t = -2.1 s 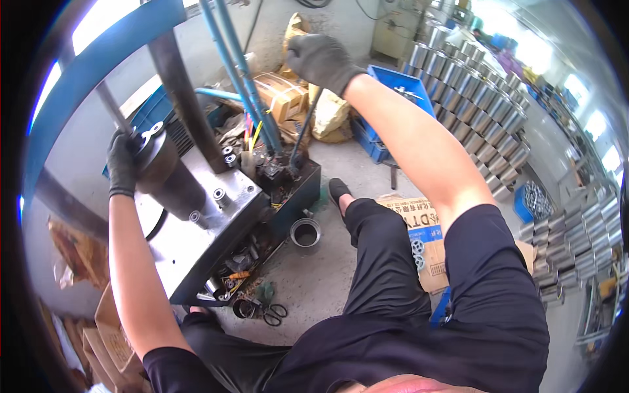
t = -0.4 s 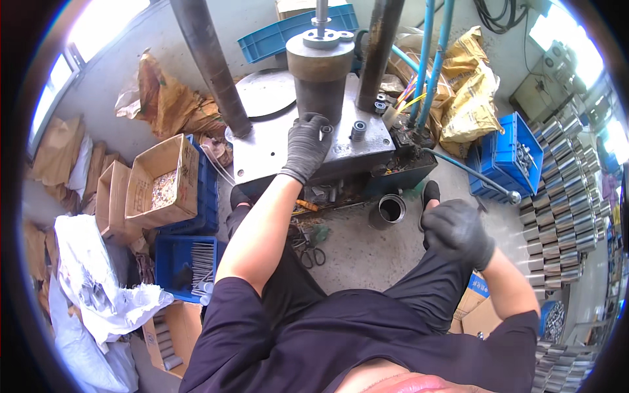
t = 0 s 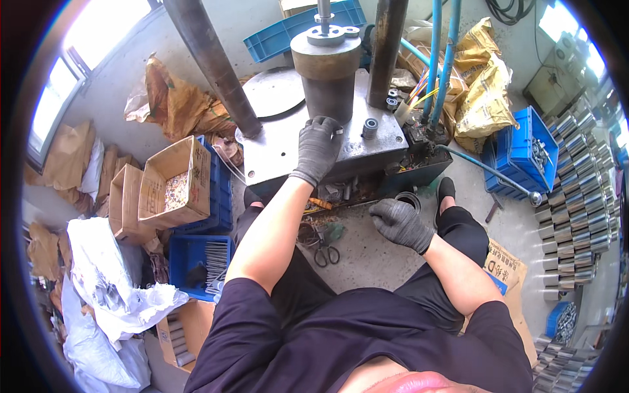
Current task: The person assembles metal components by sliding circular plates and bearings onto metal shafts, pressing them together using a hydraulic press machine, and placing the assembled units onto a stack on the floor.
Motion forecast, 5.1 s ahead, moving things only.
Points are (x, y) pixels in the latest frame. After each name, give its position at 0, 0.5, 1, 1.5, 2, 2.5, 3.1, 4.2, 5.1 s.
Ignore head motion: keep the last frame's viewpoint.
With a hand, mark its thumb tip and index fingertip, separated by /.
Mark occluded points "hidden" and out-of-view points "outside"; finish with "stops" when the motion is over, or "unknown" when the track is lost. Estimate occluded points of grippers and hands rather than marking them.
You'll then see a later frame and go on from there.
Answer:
blue press lever with chrome ball knob: (491, 171) (491, 171) (491, 171) (491, 171) (491, 171) (491, 171) (491, 171) (482, 166) (480, 123)
steel shaft with fitted circular plate: (325, 34) (325, 34) (325, 34) (333, 27) (337, 32) (334, 32) (310, 19) (328, 11) (331, 9)
long steel tube sleeve: (324, 10) (324, 10) (324, 10) outside outside outside (239, 17) outside outside
small steel bearing: (337, 130) (379, 195) (390, 190) (386, 177) (363, 38) (354, 36) (345, 35) (342, 39) (336, 37)
left hand: (339, 132)/(338, 128) (384, 189)/(383, 171) (317, 24)/(304, 18) (329, 23)/(321, 16) (333, 22)/(326, 10) (332, 24)/(324, 18) (300, 9)/(280, 10) outside/(310, 1) outside
right hand: (376, 220)/(373, 212) (380, 201)/(385, 183) (390, 198)/(398, 185) (390, 187)/(394, 175) (363, 40)/(366, 33) (348, 35)/(346, 29) (339, 37)/(347, 19) (511, 194)/(512, 188) (500, 66)/(502, 57)

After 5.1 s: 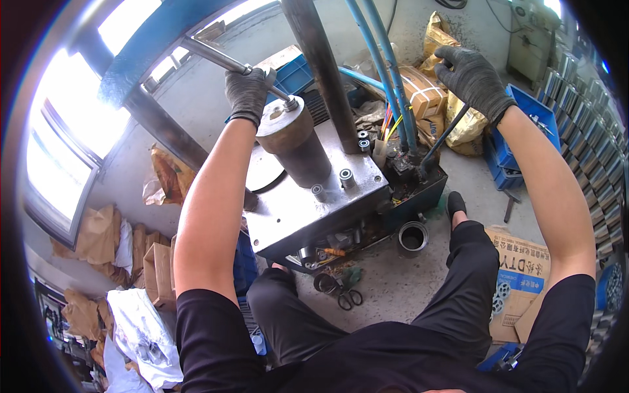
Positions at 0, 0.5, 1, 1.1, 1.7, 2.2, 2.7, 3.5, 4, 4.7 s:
blue press lever with chrome ball knob: (447, 133) (451, 142) (451, 170) (451, 172) (452, 196) (450, 195) (448, 169) (449, 198) (446, 192) (447, 192)
steel shaft with fitted circular plate: (269, 84) (277, 82) (282, 80) (284, 78) (283, 80) (282, 82) (288, 82) (286, 85) stops
long steel tube sleeve: (211, 54) (238, 29) (248, 26) (253, 25) (249, 26) (249, 27) (263, 42) (260, 38) (252, 31) (258, 37)
left hand: (266, 71)/(249, 72) (272, 61)/(262, 62) (276, 55)/(269, 57) (280, 60)/(271, 57) (280, 57)/(272, 55) (280, 58)/(271, 57) (284, 56)/(277, 58) (281, 56)/(270, 58) stops
right hand: (439, 65)/(440, 53) (457, 83)/(454, 72) (496, 161)/(488, 142) (496, 169)/(486, 152) (487, 246)/(483, 237) (484, 245)/(479, 235) (481, 139)/(477, 126) (482, 242)/(479, 234) (484, 233)/(478, 222) (482, 229)/(477, 220)

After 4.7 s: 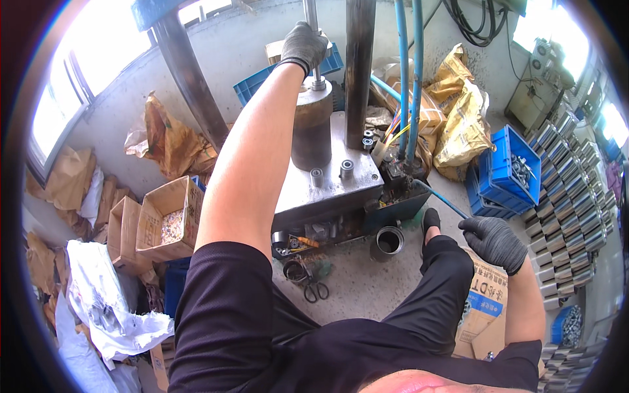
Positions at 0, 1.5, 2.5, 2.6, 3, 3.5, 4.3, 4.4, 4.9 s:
blue press lever with chrome ball knob: (444, 200) (446, 145) (457, 191) stops
steel shaft with fitted circular plate: (316, 69) (311, 63) (303, 200) (301, 199) (325, 244) (386, 265) outside outside hidden
long steel tube sleeve: (311, 13) hidden hidden hidden (293, 176) stops
small steel bearing: (318, 85) (308, 81) (314, 214) (311, 218) (327, 272) (389, 298) hidden hidden hidden
left hand: (324, 38)/(310, 34) (320, 45)/(315, 39) (298, 189)/(311, 185) (291, 196)/(300, 190) (327, 216)/(338, 228) (376, 251)/(378, 239) (382, 268)/(387, 257) (384, 269)/(390, 258) (358, 384)/(380, 258)
right hand: (468, 239)/(464, 231) (458, 85)/(460, 79) (451, 215)/(460, 210) (426, 222)/(424, 224) (359, 249)/(346, 255) (403, 255)/(390, 260) (526, 382)/(524, 387) (526, 379)/(525, 383) (506, 299)/(512, 282)

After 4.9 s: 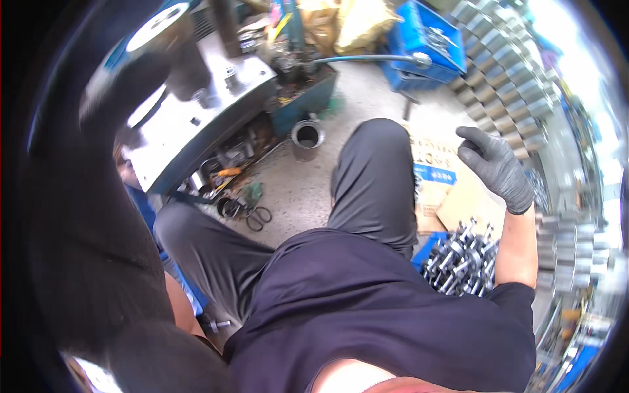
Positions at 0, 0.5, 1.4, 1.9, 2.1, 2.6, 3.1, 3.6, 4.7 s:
right hand: (461, 154)/(461, 136) (303, 150)/(298, 148) (306, 147)/(297, 141) (326, 123)/(323, 122) (330, 117)/(329, 115) (350, 103)/(349, 103) (329, 105)/(332, 104) (267, 92)/(262, 83) (236, 99)/(232, 93)

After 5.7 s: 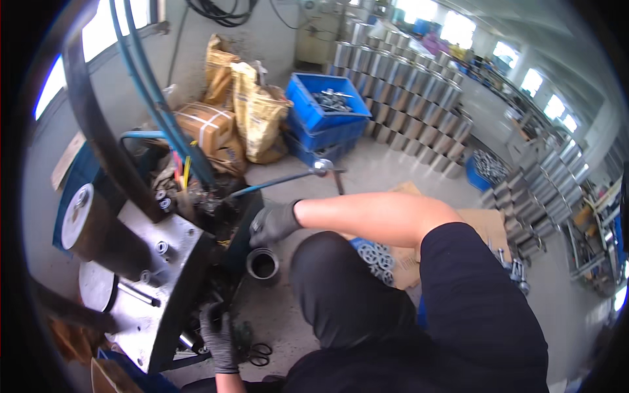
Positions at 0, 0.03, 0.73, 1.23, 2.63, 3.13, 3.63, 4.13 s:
plain steel shaft: hidden hidden (392, 292) (386, 299) hidden (379, 304) (378, 302) hidden
left hand: (228, 312)/(221, 305) (227, 314)/(220, 307) (242, 335)/(241, 326) (248, 336)/(246, 327) (251, 343)/(251, 337) (244, 350)/(244, 345) stops
right hand: (253, 247)/(262, 243) (266, 235)/(273, 230) (402, 279)/(398, 287) (386, 287)/(385, 291) (359, 307)/(370, 296) (368, 296)/(374, 300) (369, 297)/(377, 301) (368, 296)/(370, 293)

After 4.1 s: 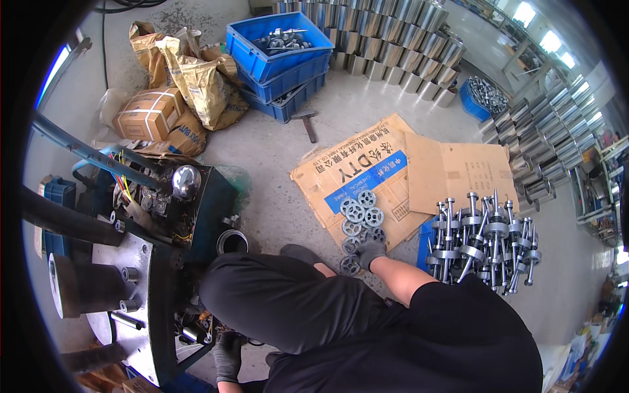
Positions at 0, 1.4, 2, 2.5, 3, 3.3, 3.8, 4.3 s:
plain steel shaft: hidden hidden (385, 191) (362, 195) (370, 185) (394, 137) (394, 108) (198, 324)
small steel bearing: hidden hidden (390, 185) (359, 184) (367, 176) (401, 126) (406, 95) (198, 323)
perforated circular metal plate: hidden hidden hidden hidden hidden (379, 153) (317, 186) (206, 352)
left hand: (237, 340)/(236, 336) (240, 336)/(237, 330) (242, 334)/(239, 329) (242, 333)/(241, 329) (242, 338)/(239, 332) (241, 336)/(238, 328) (239, 330)/(233, 321) (182, 357)/(191, 314)
right hand: (356, 256)/(359, 250) (360, 237)/(363, 239) (365, 209)/(364, 215) (356, 207)/(359, 205) (367, 195)/(371, 193) (378, 141)/(379, 140) (325, 183)/(296, 160) (203, 354)/(187, 347)

